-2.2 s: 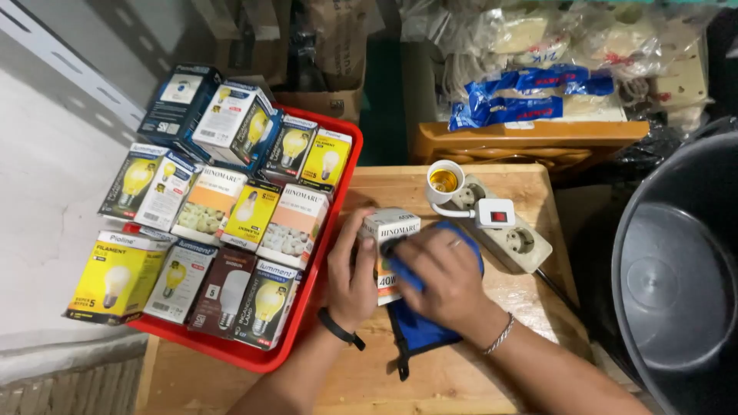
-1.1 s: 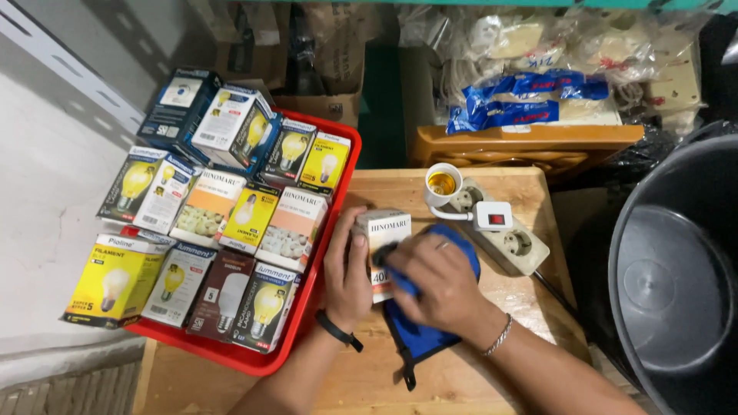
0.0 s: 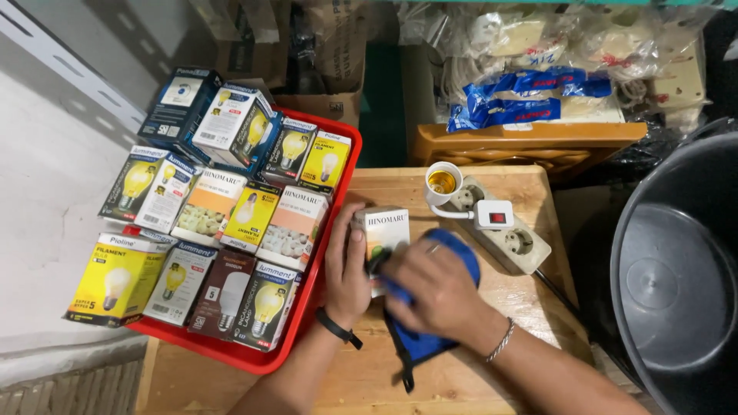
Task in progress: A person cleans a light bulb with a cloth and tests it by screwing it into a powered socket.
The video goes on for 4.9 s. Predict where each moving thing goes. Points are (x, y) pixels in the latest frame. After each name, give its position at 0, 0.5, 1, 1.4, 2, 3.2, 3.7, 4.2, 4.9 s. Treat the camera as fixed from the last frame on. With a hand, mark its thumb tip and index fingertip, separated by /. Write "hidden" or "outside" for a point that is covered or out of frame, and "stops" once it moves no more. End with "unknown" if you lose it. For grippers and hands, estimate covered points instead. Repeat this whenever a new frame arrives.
left hand: (357, 229)/(363, 203) (355, 229)/(364, 203) (357, 234)/(369, 212) (359, 233)/(365, 207) (360, 232)/(366, 205) (373, 248)/(373, 212) (383, 249)/(356, 206) stops
right hand: (377, 297)/(381, 272) (368, 300)/(375, 283) (386, 276)/(392, 259) (384, 285)/(390, 265) (379, 283)/(386, 265) (403, 252)/(410, 237) (406, 244)/(409, 232) (391, 260)/(396, 247) (402, 253)/(407, 239)

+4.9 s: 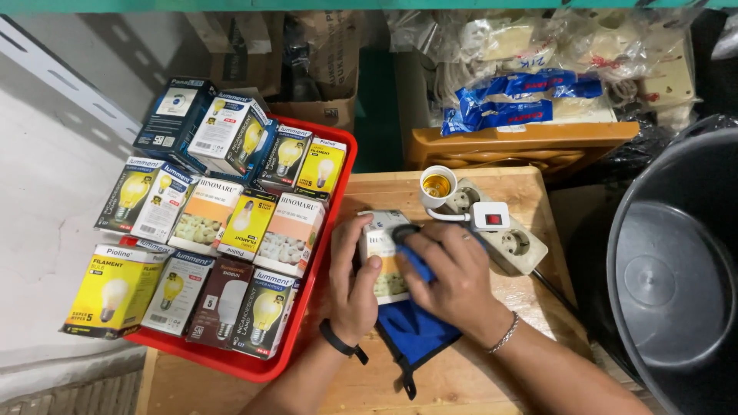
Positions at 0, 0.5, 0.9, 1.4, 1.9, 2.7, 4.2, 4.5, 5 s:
left hand: (376, 251)/(371, 214) (388, 265)/(384, 217) (390, 267)/(381, 219) (379, 254)/(368, 208) (364, 245)/(371, 208) (370, 246)/(381, 212) (362, 238)/(366, 209) stops
right hand: (400, 256)/(405, 242) (391, 272)/(390, 257) (393, 269)/(396, 251) (400, 247)/(407, 233) (381, 281)/(384, 263) (402, 249)/(402, 234) (388, 278)/(392, 258) (393, 261)/(395, 246) (381, 293)/(382, 270)

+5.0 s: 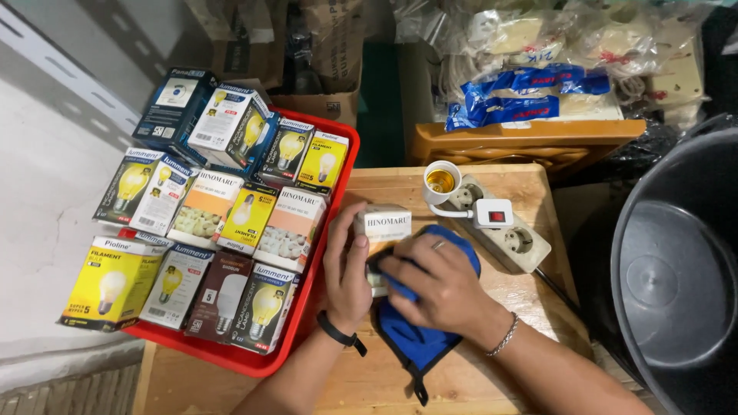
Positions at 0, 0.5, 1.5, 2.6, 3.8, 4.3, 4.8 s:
right hand: (382, 289)/(384, 266) (392, 282)/(391, 255) (392, 272)/(396, 254) (390, 284)/(392, 272) (395, 270)/(394, 247) (388, 284)/(383, 260) (383, 297)/(376, 279)

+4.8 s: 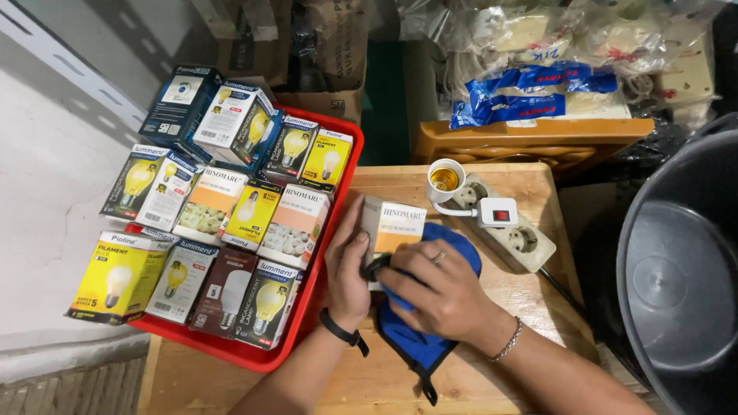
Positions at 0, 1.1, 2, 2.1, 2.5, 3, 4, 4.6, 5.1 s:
white Hinomaru light bulb box: (392, 243) (391, 246) (383, 240) (383, 239) (385, 239) (394, 243) (395, 255) (392, 259) (390, 260)
left hand: (367, 234)/(363, 192) (361, 237)/(355, 198) (350, 234)/(345, 196) (350, 233)/(345, 195) (355, 228)/(356, 192) (374, 238)/(379, 214) (389, 233)/(392, 203) (372, 231)/(386, 211) (364, 226)/(383, 211)
right hand: (385, 295)/(378, 277) (387, 290)/(385, 274) (394, 282)/(396, 258) (399, 272)/(399, 250) (405, 254)/(400, 243) (415, 242)/(409, 229) (412, 243)/(409, 230) (391, 277)/(390, 264) (400, 264)/(399, 252)

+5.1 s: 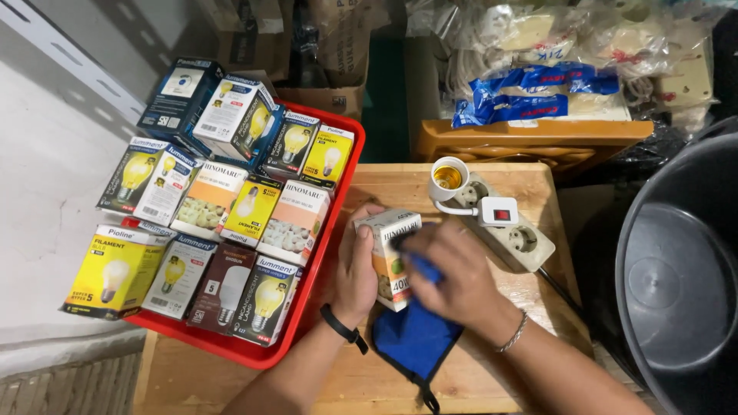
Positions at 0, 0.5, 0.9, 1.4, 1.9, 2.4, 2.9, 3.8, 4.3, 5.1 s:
white Hinomaru light bulb box: (391, 258) (389, 255) (390, 243) (396, 241) (398, 245) (399, 239) (399, 231) (401, 238) stops
blue cloth with black trim: (419, 316) (417, 317) (416, 303) (419, 305) (425, 296) (431, 297) (427, 292) (432, 294) stops
left hand: (366, 223)/(385, 209) (358, 222)/(377, 206) (422, 260)/(366, 204) (392, 256)/(391, 227) (414, 249)/(394, 229) (407, 244)/(384, 223) (407, 246)/(386, 208) (414, 249)/(388, 226) (394, 253)/(381, 225) (408, 244)/(384, 221)
right hand: (402, 262)/(401, 250) (400, 258)/(400, 242) (432, 235)/(426, 224) (391, 293)/(386, 270) (414, 241)/(419, 228) (394, 300)/(389, 257) (399, 272)/(402, 240) (413, 249)/(414, 226) (396, 280)/(393, 260) (408, 256)/(414, 230)

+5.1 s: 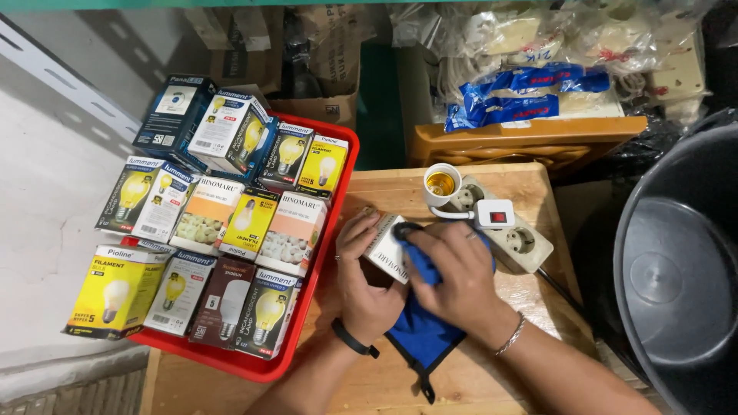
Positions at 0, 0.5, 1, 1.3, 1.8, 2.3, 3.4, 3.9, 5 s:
blue cloth with black trim: (428, 304) (426, 308) (424, 317) (420, 317) (418, 317) (418, 322) (426, 317) (431, 316) (432, 313)
left hand: (403, 251)/(378, 229) (398, 257)/(377, 232) (408, 267)/(362, 227) (393, 279)/(357, 222) (408, 265)/(370, 226) (373, 261)/(356, 211) (370, 255)/(383, 230) (350, 238)/(362, 201) (353, 242)/(355, 217)
right hand: (403, 264)/(409, 236) (394, 280)/(391, 261) (418, 270)/(419, 254) (423, 256)/(420, 240) (409, 267)/(405, 255) (416, 254)/(415, 245) (405, 277)/(401, 259) (395, 274)/(394, 259) (385, 276)/(384, 248)

